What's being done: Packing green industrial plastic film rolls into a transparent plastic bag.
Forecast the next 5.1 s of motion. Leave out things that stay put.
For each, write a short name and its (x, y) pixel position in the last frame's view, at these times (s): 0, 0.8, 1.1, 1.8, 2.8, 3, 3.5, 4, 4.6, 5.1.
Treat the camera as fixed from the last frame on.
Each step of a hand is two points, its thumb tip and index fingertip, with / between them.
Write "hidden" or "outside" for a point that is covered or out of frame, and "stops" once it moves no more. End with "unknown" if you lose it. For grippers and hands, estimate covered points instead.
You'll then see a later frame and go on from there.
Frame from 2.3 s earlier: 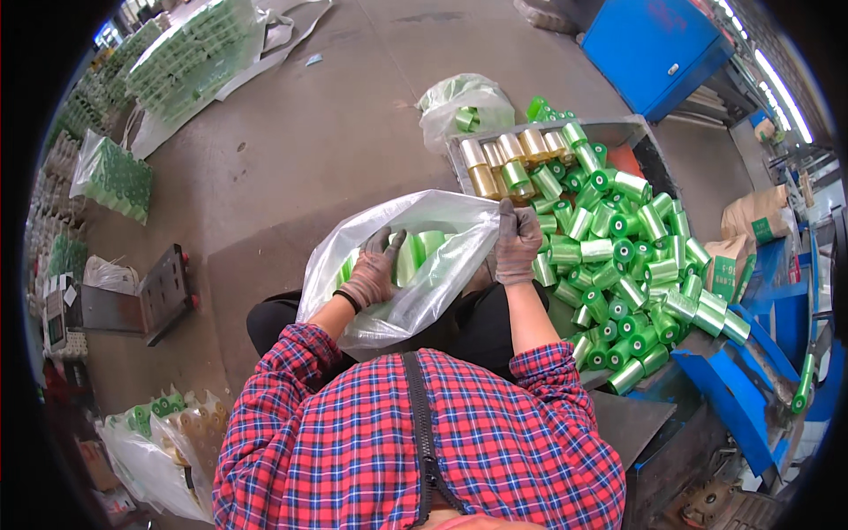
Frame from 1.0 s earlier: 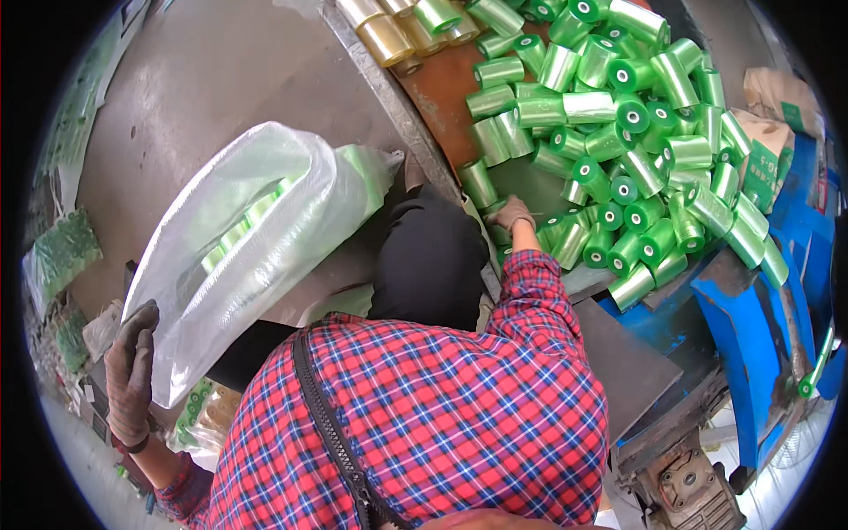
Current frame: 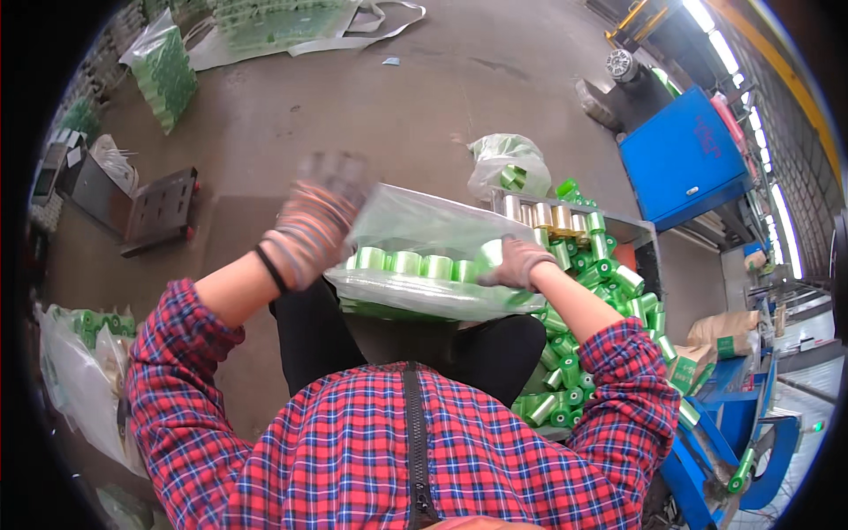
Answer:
transparent plastic bag: (424, 258) (415, 265) (402, 276) (423, 264) (434, 262) (438, 257) (443, 252) (440, 256) (428, 243) (423, 253)
green film roll: (489, 357) (489, 357) (489, 357) (497, 352) (486, 262) (485, 267) hidden hidden hidden hidden
left hand: (366, 222)/(369, 182) (305, 208)/(307, 198) (298, 173)/(338, 152) (440, 295)/(417, 288) (433, 325)/(404, 317) (380, 278)/(375, 255) (334, 231)/(345, 203) (416, 258)/(427, 233) (472, 268)/(483, 256) (358, 263)/(384, 233)
right hand: (484, 283)/(507, 246) (536, 232)/(534, 226) (497, 361)/(503, 360) (486, 356)/(499, 350) (471, 263)/(511, 257) (488, 256)/(518, 254) (358, 261)/(384, 253) (386, 268)/(396, 242) (529, 253)/(533, 237) (485, 250)/(487, 231)

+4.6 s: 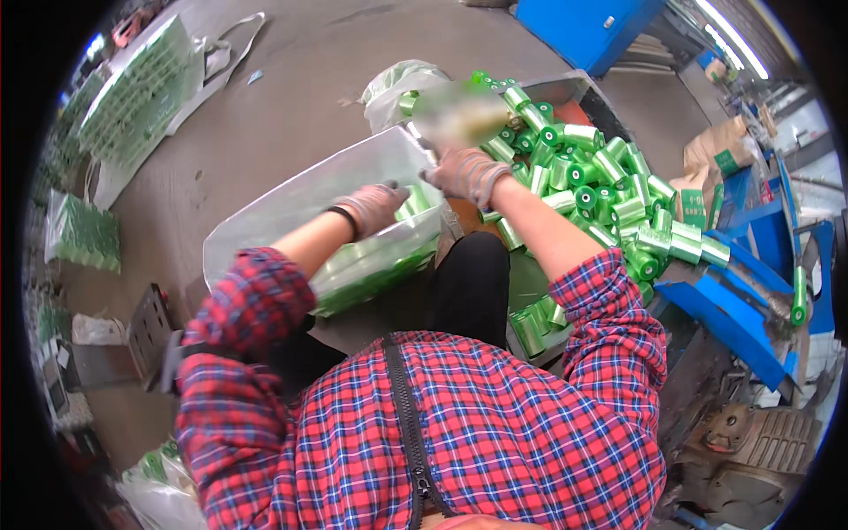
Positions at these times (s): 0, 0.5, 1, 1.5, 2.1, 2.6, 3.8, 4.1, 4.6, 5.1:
transparent plastic bag: (331, 225) (331, 237) (343, 249) stops
left hand: (388, 221)/(397, 201) (281, 284)/(292, 242) (164, 314)/(155, 308) (189, 334)/(179, 335) (194, 327)/(185, 327) (194, 332)/(186, 333) (193, 353)/(187, 355) (198, 351)/(192, 353) (202, 351)/(197, 351) (201, 379)/(196, 381)
right hand: (424, 177)/(425, 156) (378, 201)/(377, 179) (494, 177)/(497, 169) (632, 181)/(652, 188) (588, 192)/(611, 194) (638, 202)/(654, 211) (610, 211)/(614, 228) (597, 233)/(618, 235) (567, 233)/(573, 232) (601, 214)/(609, 223)

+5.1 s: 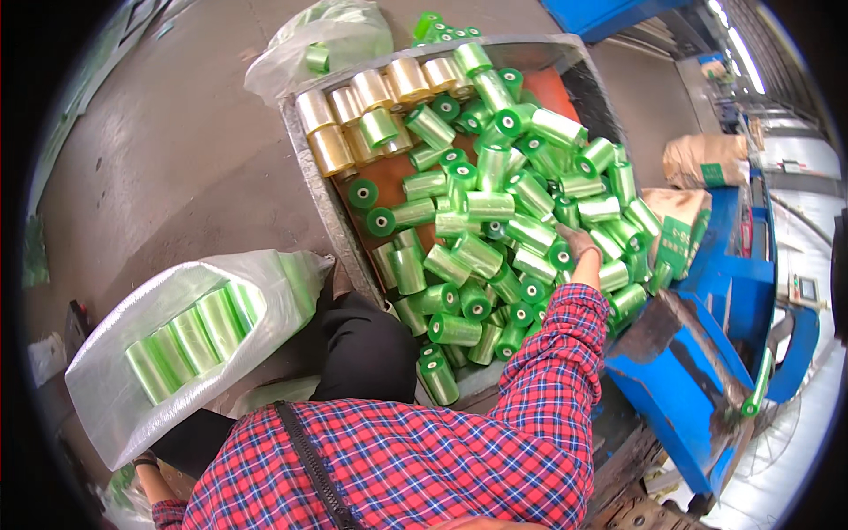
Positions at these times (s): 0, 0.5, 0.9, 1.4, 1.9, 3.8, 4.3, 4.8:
transparent plastic bag: (186, 347) (186, 347) (186, 347) (193, 317) (167, 332) (146, 387) stops
green film roll: hidden hidden hidden hidden (412, 218) (170, 324) (161, 356) (161, 356)
green film roll: (380, 221) (380, 221) (380, 221) (380, 221) hidden hidden hidden (379, 199)
left hand: (127, 426)/(124, 423) (121, 411)/(119, 409) (125, 411)/(124, 408) (136, 382)/(134, 379) (132, 369)/(132, 366) (234, 471)/(224, 465) (137, 435)/(105, 384) (144, 473)/(133, 430)
right hand: (557, 225)/(564, 232) (437, 303)/(462, 274) (413, 249)/(440, 217) (392, 201)/(426, 202) (422, 227)/(419, 222) (192, 349)/(198, 291) (229, 250)/(262, 194) (370, 230)/(380, 183)

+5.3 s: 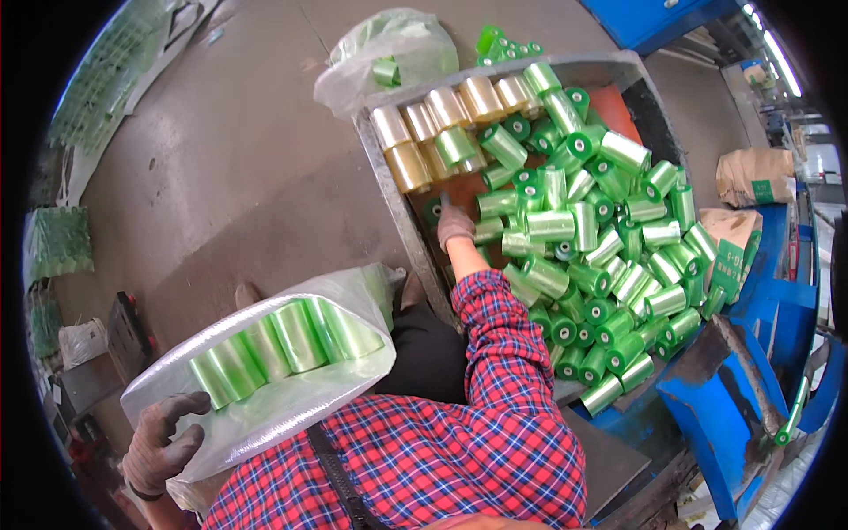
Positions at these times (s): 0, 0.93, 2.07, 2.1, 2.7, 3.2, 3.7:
transparent plastic bag: (262, 371) (195, 456) (251, 394) (252, 392) (250, 388) (252, 361) (252, 361)
green film roll: (457, 219) (345, 455) (250, 350) (252, 347) (235, 367) hidden hidden
green film roll: (436, 211) (606, 449) (276, 336) (272, 340) (320, 320) (314, 306) (301, 296)
left hand: (195, 439)/(197, 411) (389, 527)/(353, 398) (280, 365)/(242, 318) (282, 366)/(247, 311) (228, 412)/(217, 348) (299, 364)/(268, 289) (151, 458)/(120, 411)
right hand: (447, 221)/(447, 195) (634, 463)/(652, 348) (318, 359)/(299, 288) (312, 360)/(285, 291) (413, 333)/(362, 265) (345, 356)/(290, 284) (384, 292)/(346, 217)

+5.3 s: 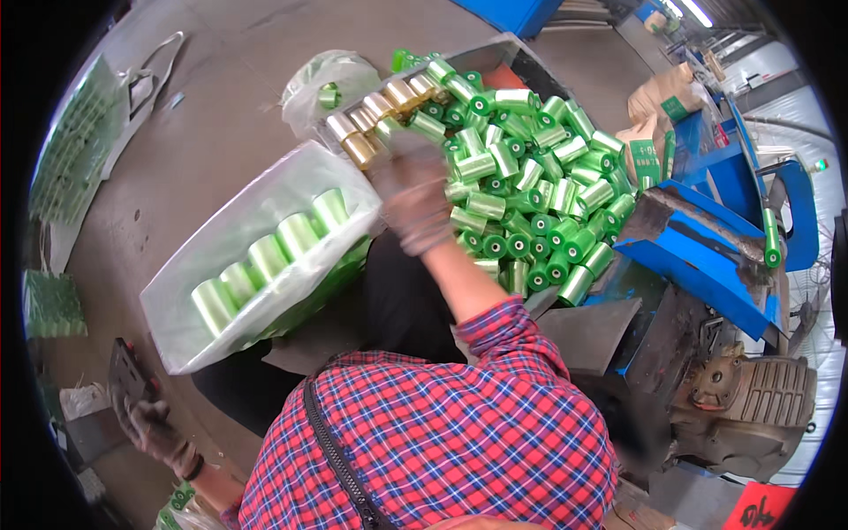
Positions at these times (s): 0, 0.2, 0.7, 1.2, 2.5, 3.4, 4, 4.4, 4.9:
transparent plastic bag: (262, 262) (262, 262) (262, 262) (260, 263) (288, 253) (266, 268) (274, 263) (270, 259) (262, 265)
green film roll: (486, 205) (483, 205) (511, 202) (289, 219) hidden hidden (311, 218) stops
green film roll: hidden hidden hidden hidden (492, 269) (252, 264) (243, 280) stops
left hand: (136, 403)/(119, 385) (127, 389)/(108, 369) (268, 326)/(240, 269) (312, 347)/(302, 338) (481, 252)/(482, 229) (280, 347)/(266, 328) (209, 356)/(183, 303) (206, 370)/(196, 329) (225, 361)/(215, 325)
right hand: (379, 177)/(386, 157) (468, 199)/(501, 195) (543, 194)/(505, 187) (271, 216)/(308, 178) (501, 261)/(497, 257) (246, 210)/(257, 226) (332, 170)/(335, 154) (456, 241)/(472, 221) (461, 273)/(470, 247)

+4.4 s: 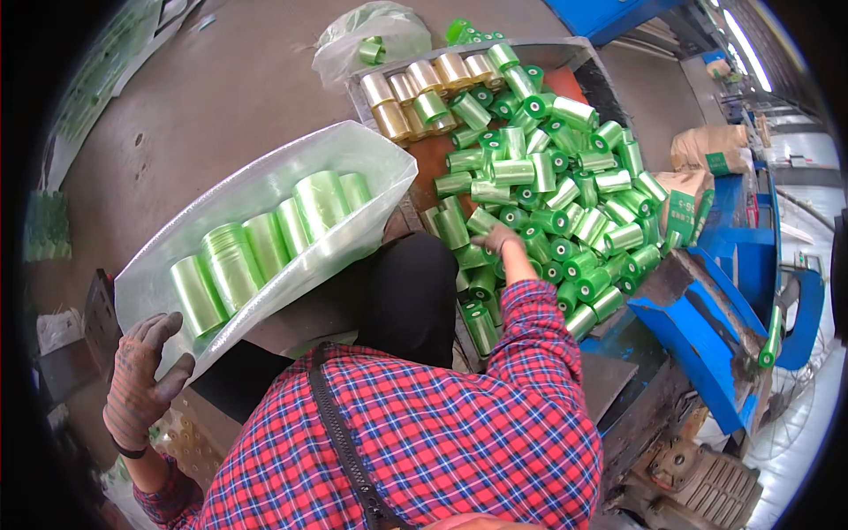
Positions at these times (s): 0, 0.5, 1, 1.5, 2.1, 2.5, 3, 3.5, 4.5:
transparent plastic bag: (265, 245) (255, 252) (277, 240) (276, 241) (275, 258) (281, 239) (267, 240) (258, 260) (264, 238)
green film roll: hidden (465, 263) (542, 235) (282, 229) (280, 242) (280, 238) (273, 232) stops
green film roll: hidden hidden hidden hidden (485, 223) (511, 239) (205, 261) (197, 276) (183, 292)
green film roll: hidden hidden hidden hidden hidden hidden hidden (455, 231) (315, 199)
left hand: (181, 368)/(172, 319) (202, 368)/(193, 324) (292, 368)/(301, 341) (298, 337)/(280, 297) (294, 290)/(272, 204) (299, 271)/(286, 206) (273, 389)/(239, 379) (184, 306)/(181, 301) (212, 326)/(168, 297)
right hand: (472, 242)/(493, 224) (468, 275)/(483, 250) (603, 233)/(523, 182) (280, 203)/(305, 164) (487, 239)/(499, 227) (551, 242)/(503, 215) (189, 275)/(210, 221) (456, 222)/(472, 215) (307, 206)/(348, 132)

